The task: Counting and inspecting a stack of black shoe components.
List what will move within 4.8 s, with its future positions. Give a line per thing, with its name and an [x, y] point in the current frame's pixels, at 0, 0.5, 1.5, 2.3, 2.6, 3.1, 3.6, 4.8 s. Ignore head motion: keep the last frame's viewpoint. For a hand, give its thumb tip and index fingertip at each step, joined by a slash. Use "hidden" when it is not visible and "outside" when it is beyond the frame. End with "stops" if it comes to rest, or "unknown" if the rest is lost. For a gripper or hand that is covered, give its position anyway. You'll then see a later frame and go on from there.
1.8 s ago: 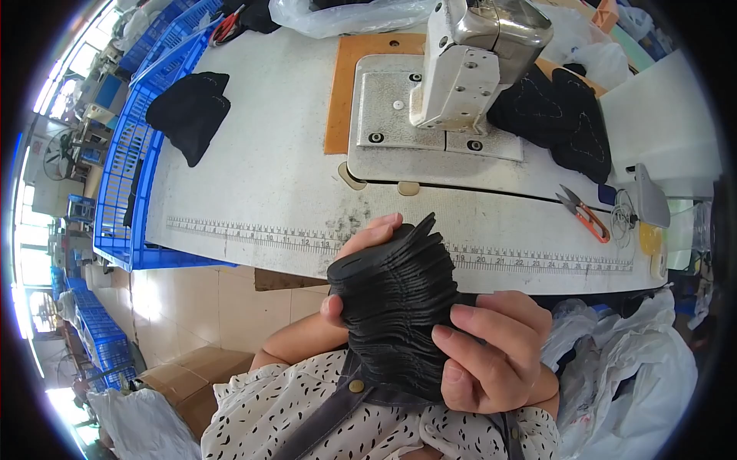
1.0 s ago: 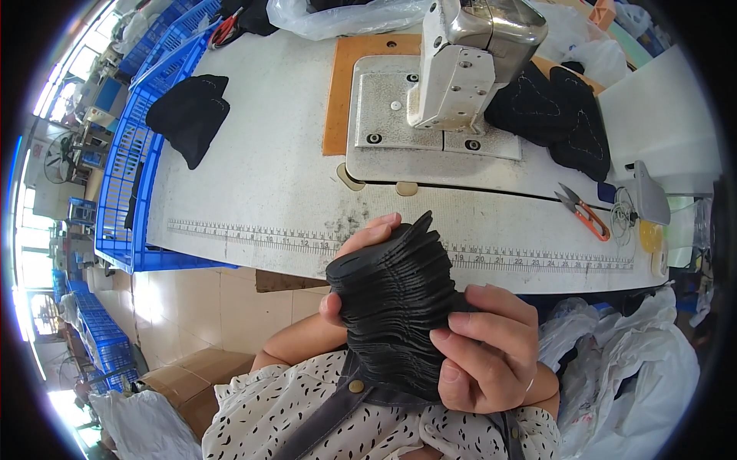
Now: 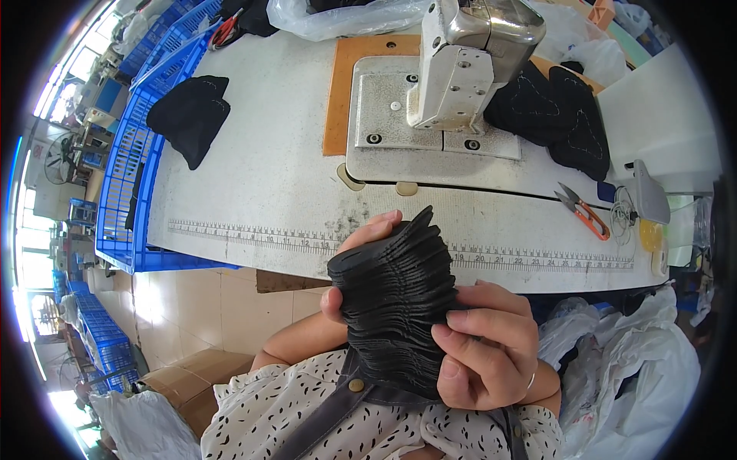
thick stack of black shoe components: [395, 302] [396, 307] [397, 306] [406, 299] [403, 315] [408, 320] [411, 322] [402, 315]
left hand: [296, 296]/[359, 204] [283, 309]/[377, 230] [279, 304]/[381, 230] [295, 284]/[379, 218] [279, 335]/[380, 231] [304, 348]/[390, 243] [313, 355]/[395, 243] [285, 338]/[384, 236]
right hand: [445, 362]/[439, 335] [447, 359]/[440, 332] [449, 356]/[450, 321] [476, 323]/[463, 301] [469, 351]/[459, 323] [469, 360]/[457, 341] [472, 353]/[457, 340] [469, 344]/[458, 332]

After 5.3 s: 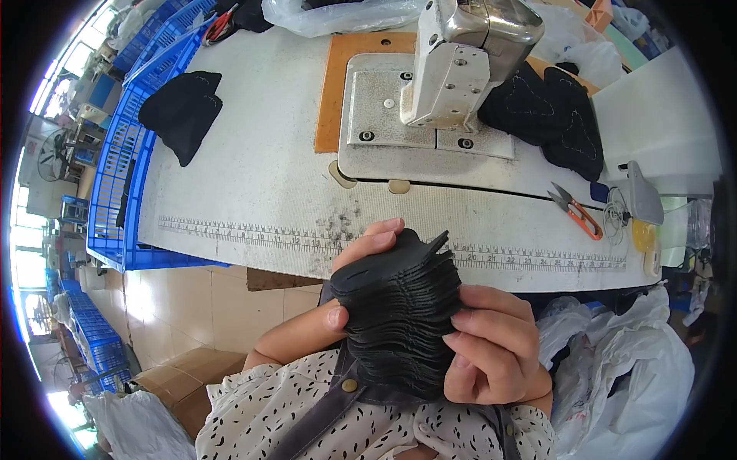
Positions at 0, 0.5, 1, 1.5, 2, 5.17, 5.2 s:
right hand: [454, 352]/[453, 336] [460, 341]/[454, 330] [461, 340]/[453, 331] [456, 349]/[457, 340] [461, 347]/[456, 337] [449, 350]/[441, 326] [450, 350]/[442, 325]

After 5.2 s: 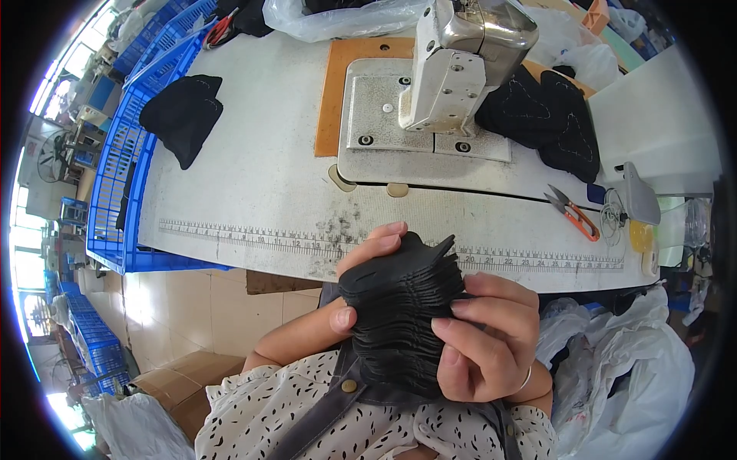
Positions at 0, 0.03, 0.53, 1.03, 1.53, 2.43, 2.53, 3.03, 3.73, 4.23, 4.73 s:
thick stack of black shoe components: [401, 314] [401, 314] [404, 310] [415, 252] [413, 230] [427, 244] [435, 248] [443, 237] [444, 228] [450, 229] [436, 232]
small stack of black three-lobed shoe components: hidden hidden hidden hidden hidden [351, 138] [294, 138] [278, 160] stops
left hand: [292, 327]/[387, 241] [292, 327]/[387, 241] [295, 314]/[392, 235] [419, 272]/[397, 181] [408, 261]/[390, 141] [327, 159]/[340, 127] [276, 163]/[284, 136] [425, 313]/[415, 182] [441, 278]/[420, 175] [448, 278]/[426, 169] [439, 264]/[434, 179]
right hand: [447, 349]/[439, 325] [448, 349]/[439, 325] [456, 336]/[450, 314] [427, 339]/[416, 185] [424, 284]/[422, 161] [436, 291]/[446, 169] [437, 296]/[456, 175] [444, 288]/[454, 169] [419, 290]/[463, 165] [460, 313]/[547, 146] [410, 285]/[450, 174]

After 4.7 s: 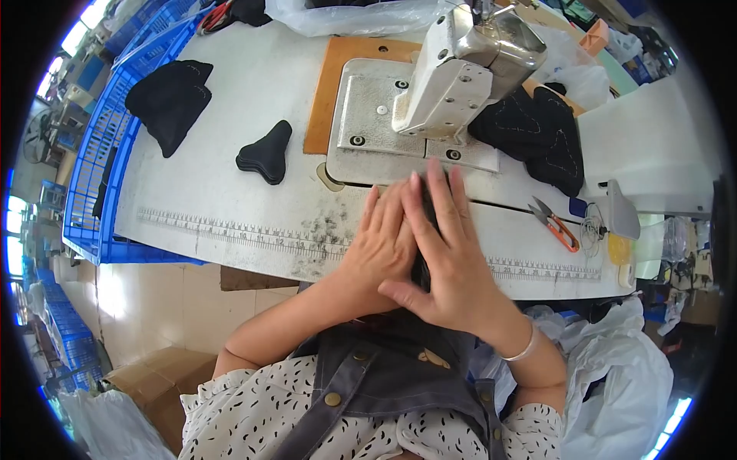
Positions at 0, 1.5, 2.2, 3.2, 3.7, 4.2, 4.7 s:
thick stack of black shoe components: [423, 236] [395, 269] [396, 264] [388, 264] [388, 265] [393, 269] [393, 274]
left hand: [421, 268]/[422, 183] [396, 278]/[370, 210] [399, 273]/[370, 185] [371, 234]/[350, 193] [317, 209]/[364, 199] [316, 210]/[370, 203] [315, 219]/[365, 208]
right hand: [396, 288]/[442, 179] [451, 362]/[443, 357] [439, 355]/[438, 344] [435, 358]/[430, 339] [431, 355]/[426, 341] [434, 360]/[436, 339] [439, 352]/[434, 332]

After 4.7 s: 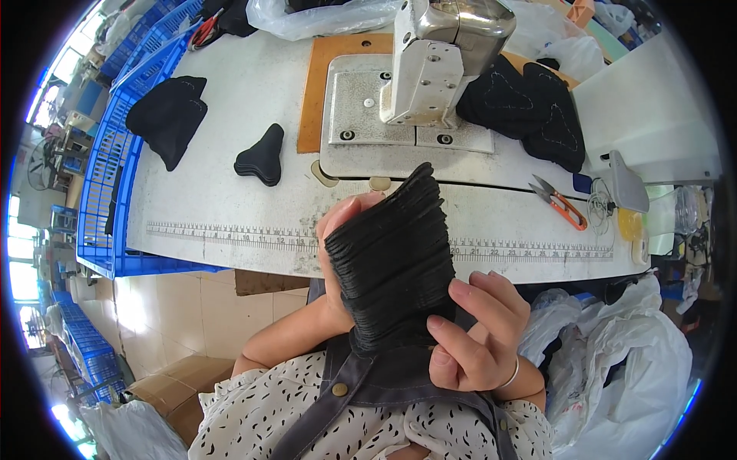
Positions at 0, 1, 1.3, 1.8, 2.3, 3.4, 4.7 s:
left hand: [314, 216]/[363, 201] [333, 221]/[367, 200] [339, 224]/[367, 200] [346, 226]/[365, 198] [357, 228]/[365, 197] [373, 239]/[359, 200] unknown
right hand: [440, 341]/[433, 320] [438, 338]/[431, 318] [439, 340]/[433, 316] [437, 340]/[435, 315] [434, 339]/[434, 312] [444, 341]/[441, 306] [441, 340]/[438, 305]

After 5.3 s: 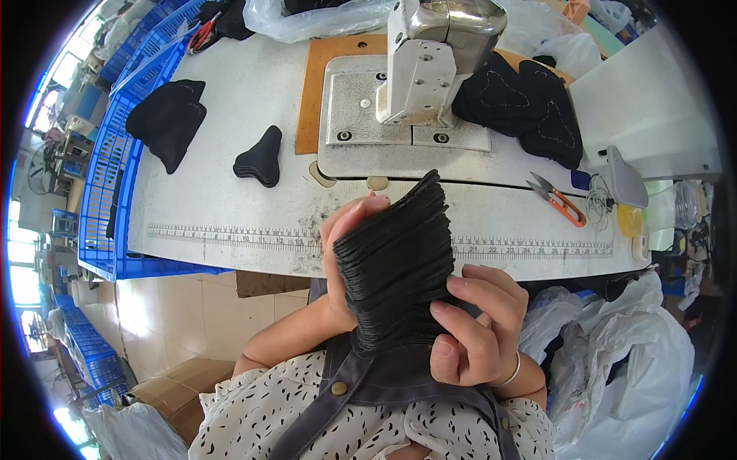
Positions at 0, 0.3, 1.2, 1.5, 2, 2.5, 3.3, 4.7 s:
thick stack of black shoe components: [396, 268] [398, 268] [401, 275] [399, 274] [398, 275] [398, 276] [384, 283] [377, 288]
right hand: [440, 337]/[437, 302] [440, 337]/[438, 303] [441, 340]/[461, 293] [439, 342]/[449, 298] [437, 343]/[451, 302] [435, 344]/[448, 303] [426, 361]/[434, 320] [412, 366]/[421, 331]

